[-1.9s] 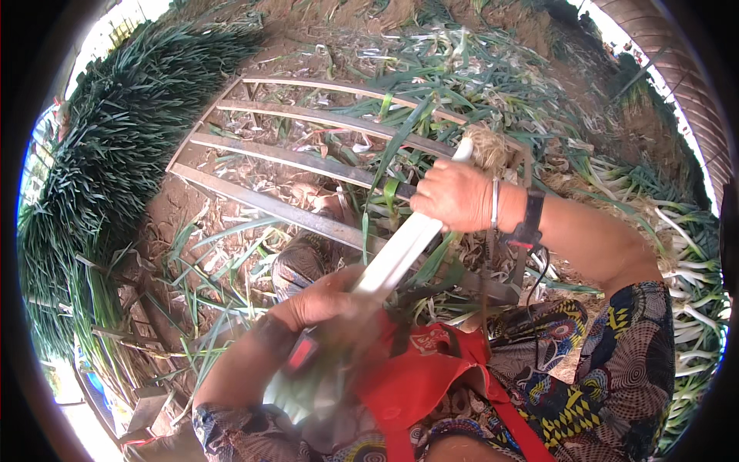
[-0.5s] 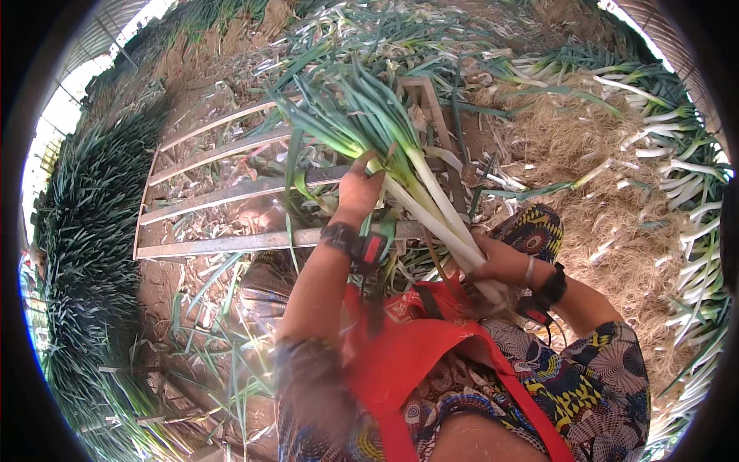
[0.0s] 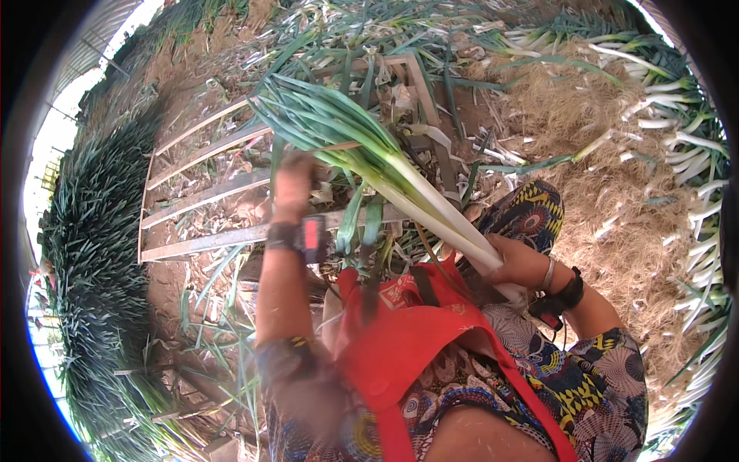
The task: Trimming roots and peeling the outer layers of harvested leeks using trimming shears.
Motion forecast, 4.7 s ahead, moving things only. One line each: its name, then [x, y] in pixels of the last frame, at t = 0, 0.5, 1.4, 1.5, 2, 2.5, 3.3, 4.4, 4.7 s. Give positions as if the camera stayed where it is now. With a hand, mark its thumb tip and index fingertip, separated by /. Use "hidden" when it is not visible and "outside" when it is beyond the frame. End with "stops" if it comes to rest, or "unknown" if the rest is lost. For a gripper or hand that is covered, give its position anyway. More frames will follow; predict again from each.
left hand: [313, 155]/[316, 158] [292, 193]/[294, 189] [601, 147]/[602, 95] [557, 125]/[555, 81] [324, 176]/[320, 158] [327, 202]/[323, 188] [314, 214]/[310, 201] [201, 231]/[202, 222] [267, 319]/[266, 317]
right hand: [486, 281]/[478, 247] [472, 285]/[460, 253] [686, 207]/[699, 207] [708, 203]/[716, 210] [617, 139]/[616, 137] [395, 203]/[397, 196] [397, 198]/[398, 188] [682, 123]/[682, 117] [499, 142]/[496, 139]

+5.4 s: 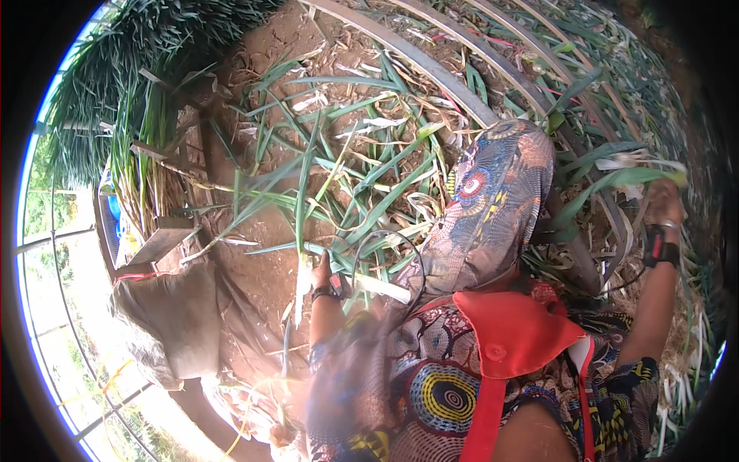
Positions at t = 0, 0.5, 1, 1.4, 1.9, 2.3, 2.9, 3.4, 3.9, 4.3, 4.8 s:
left hand: [324, 250]/[323, 264] [343, 235]/[345, 235] [396, 171]/[392, 168] [361, 194]/[358, 185] [378, 208]/[377, 197] [347, 230]/[350, 216] [187, 156]/[185, 158] [363, 147]/[349, 146] [334, 155]/[326, 152] [331, 163]/[324, 161] unknown
right hand: [664, 180]/[660, 177] [594, 224]/[603, 212] [585, 225]/[586, 228] [576, 256]/[585, 237] [580, 274]/[581, 257] [585, 274]/[583, 251] [579, 269]/[579, 260] [574, 269]/[579, 251] [517, 268]/[524, 256] [527, 232]/[532, 230] [496, 275]/[500, 273]

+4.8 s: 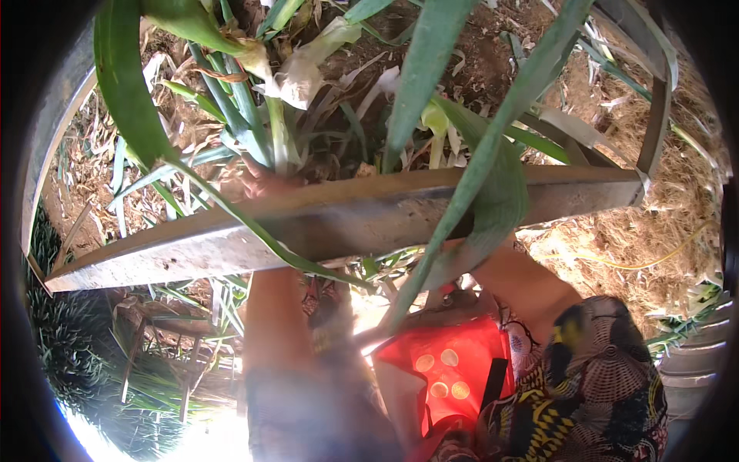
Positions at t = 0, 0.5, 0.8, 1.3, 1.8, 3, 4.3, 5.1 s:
bundle of leek leaves and peelings: [283, 144] [307, 144] [309, 141] [419, 328] hidden hidden hidden hidden
right hand: [445, 210]/[449, 190] [373, 153]/[380, 142] [321, 214]/[330, 200] [411, 324]/[405, 312] [631, 377]/[625, 357] unknown

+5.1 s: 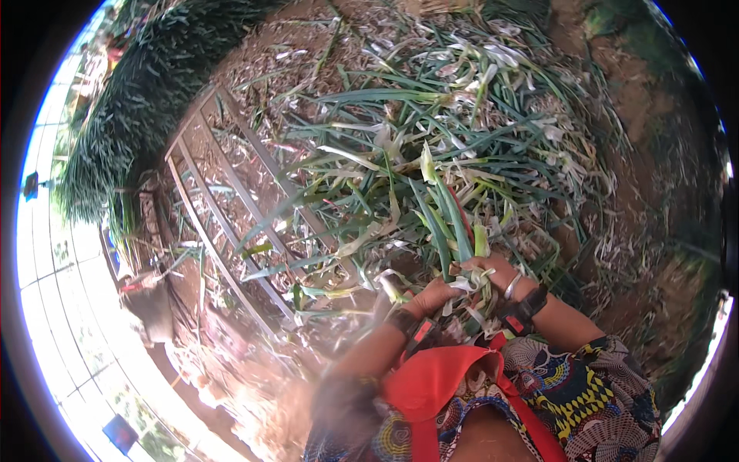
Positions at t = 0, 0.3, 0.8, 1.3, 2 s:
bundle of leek leaves and peelings: [462, 254] [452, 207] [384, 179] [392, 216] [385, 210]
left hand: [466, 291]/[471, 276] [472, 239]/[474, 226] [416, 191]/[414, 183] [413, 208]/[417, 220] [407, 233]/[409, 230]
right hand: [467, 262]/[458, 257] [462, 218]/[456, 221] [398, 189]/[390, 176] [393, 210]/[388, 208] [367, 193]/[377, 183]

